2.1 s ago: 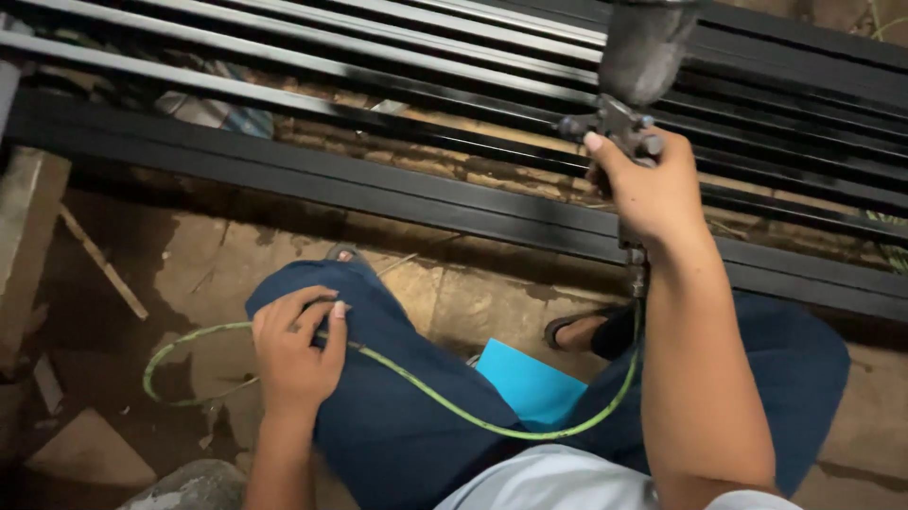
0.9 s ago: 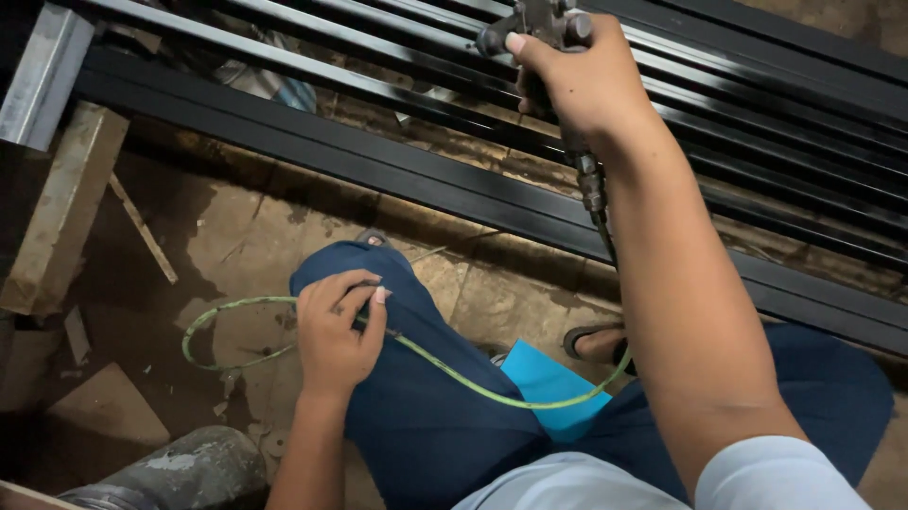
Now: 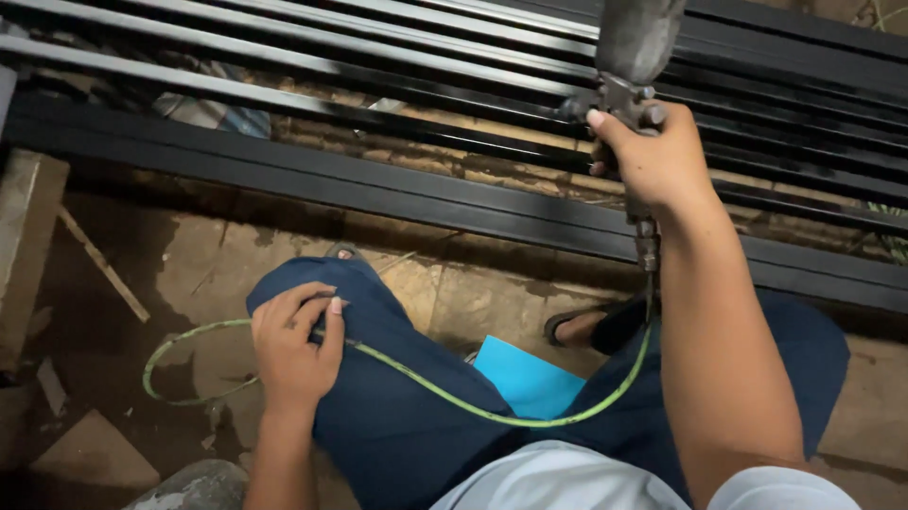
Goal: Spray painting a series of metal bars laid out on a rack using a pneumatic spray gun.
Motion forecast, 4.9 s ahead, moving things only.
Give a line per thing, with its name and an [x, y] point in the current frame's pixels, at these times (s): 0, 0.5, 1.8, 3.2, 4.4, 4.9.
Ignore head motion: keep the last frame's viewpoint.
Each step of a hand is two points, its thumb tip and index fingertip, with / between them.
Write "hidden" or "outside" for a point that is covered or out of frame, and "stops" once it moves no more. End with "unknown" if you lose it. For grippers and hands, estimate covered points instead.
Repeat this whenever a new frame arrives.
metal pneumatic spray gun: [621, 102] [709, 142] [541, 74] [671, 125] [435, 29] [492, 45]
left hand: [335, 299]/[340, 304] [336, 301]/[341, 302] [329, 305]/[335, 305] [333, 300]/[342, 307] [318, 305]/[335, 311] [318, 304]/[336, 311]
right hand: [594, 115]/[600, 133] [676, 149]/[677, 169] [512, 89]/[522, 113] [640, 132]/[641, 160] [410, 46]/[428, 73] [465, 59]/[476, 80]

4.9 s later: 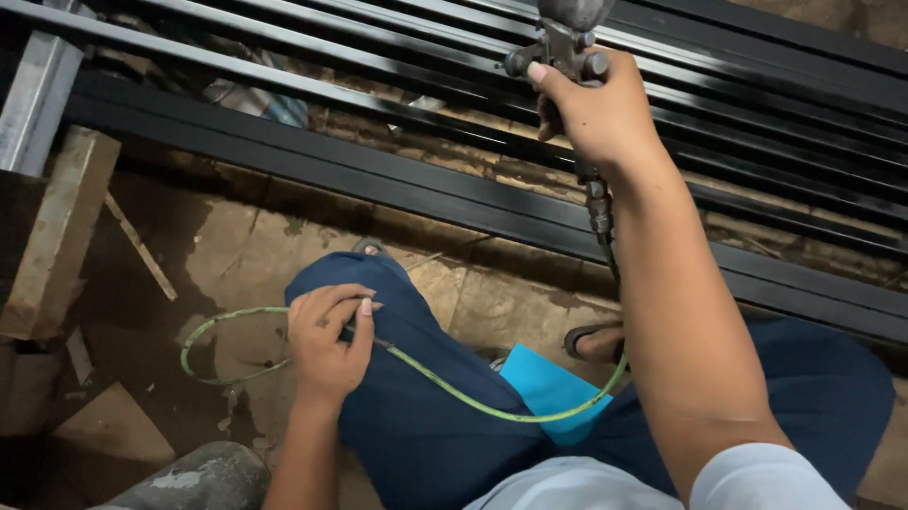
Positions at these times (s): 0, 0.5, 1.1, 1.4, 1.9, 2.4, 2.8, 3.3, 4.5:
metal pneumatic spray gun: [565, 54] [640, 85] [761, 125] [805, 146] [795, 145] [732, 105] [647, 83] [560, 41] [606, 64]
green air hose: [441, 382] [446, 382] [453, 377] [457, 374] [455, 377] [450, 380] stops
right hand: [535, 67]/[543, 89] [610, 96]/[618, 121] [725, 129]/[729, 160] [770, 147]/[766, 166] [756, 148]/[757, 181] [697, 116]/[698, 154] [614, 94]/[630, 123] [532, 56]/[550, 85] [577, 76]/[587, 100]

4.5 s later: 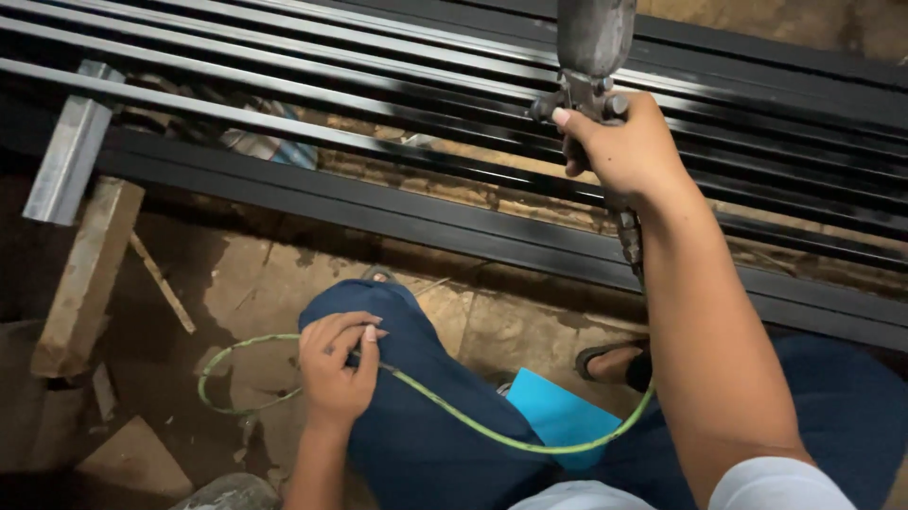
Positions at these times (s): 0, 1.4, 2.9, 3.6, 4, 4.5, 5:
metal pneumatic spray gun: [586, 99] [663, 138] [532, 68] [646, 110] [727, 126] [818, 151] [806, 146]
green air hose: [448, 408] [450, 414] [446, 408] [451, 412] [456, 405] [462, 393] [463, 396]
right hand: [559, 112]/[570, 133] [630, 146]/[638, 173] [505, 80]/[514, 99] [617, 115]/[621, 133] [693, 132]/[692, 156] [780, 156]/[779, 175] [768, 149]/[770, 168]

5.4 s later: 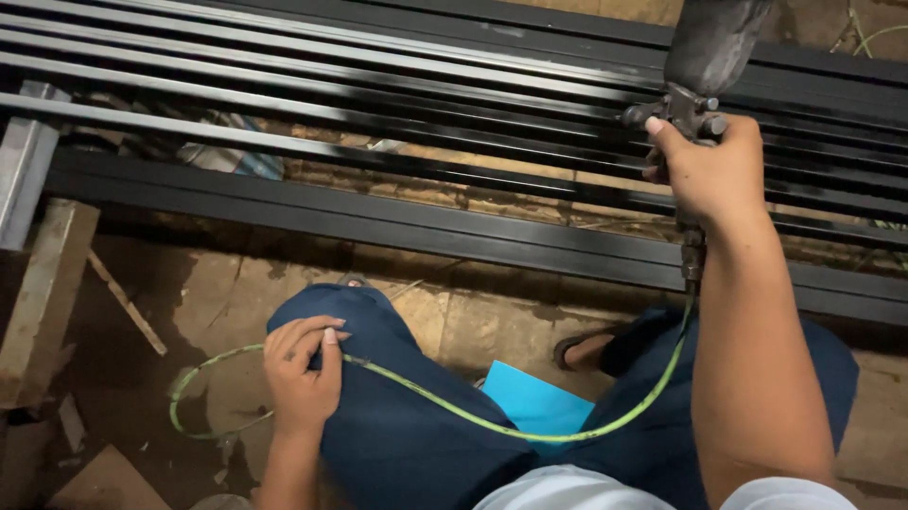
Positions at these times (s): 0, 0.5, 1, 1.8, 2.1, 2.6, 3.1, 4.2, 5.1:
metal pneumatic spray gun: [684, 113] [609, 94] [531, 75] [458, 42] [479, 58] [537, 72] [598, 100] [691, 102] [550, 59]
green air hose: [426, 394] [423, 400] [411, 399] [408, 399] [410, 402] [416, 403] [420, 405] [426, 398] [417, 407]
right hand: [655, 120]/[658, 141] [582, 101]/[589, 125] [507, 85]/[519, 108] [436, 60]/[469, 62] [456, 71]/[478, 84] [512, 86]/[522, 105] [572, 107]/[579, 125] [658, 107]/[671, 120] [524, 74]/[551, 77]

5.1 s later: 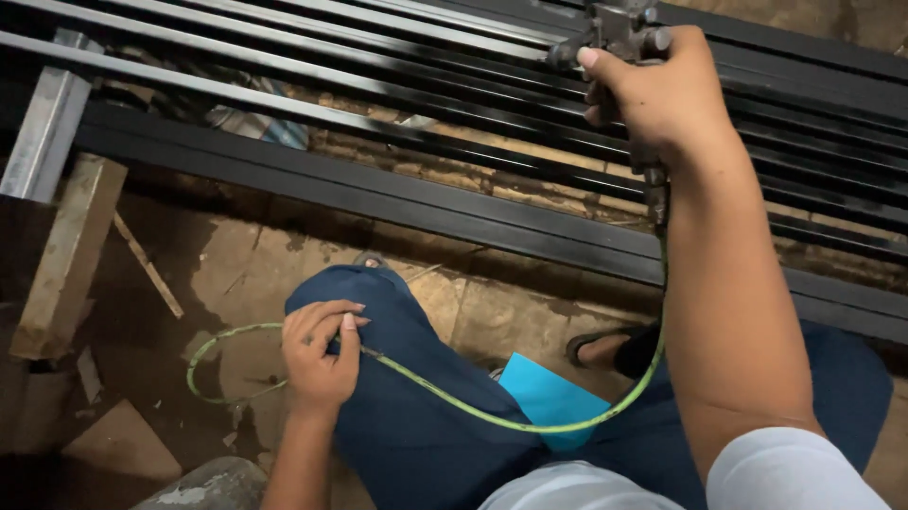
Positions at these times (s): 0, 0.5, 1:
metal pneumatic spray gun: [620, 37] [606, 67] [747, 117]
left hand: [347, 314]/[366, 324] [347, 313]/[366, 323] [373, 315]/[380, 326]
right hand: [589, 52]/[619, 57] [573, 81]/[587, 104] [719, 115]/[716, 118]

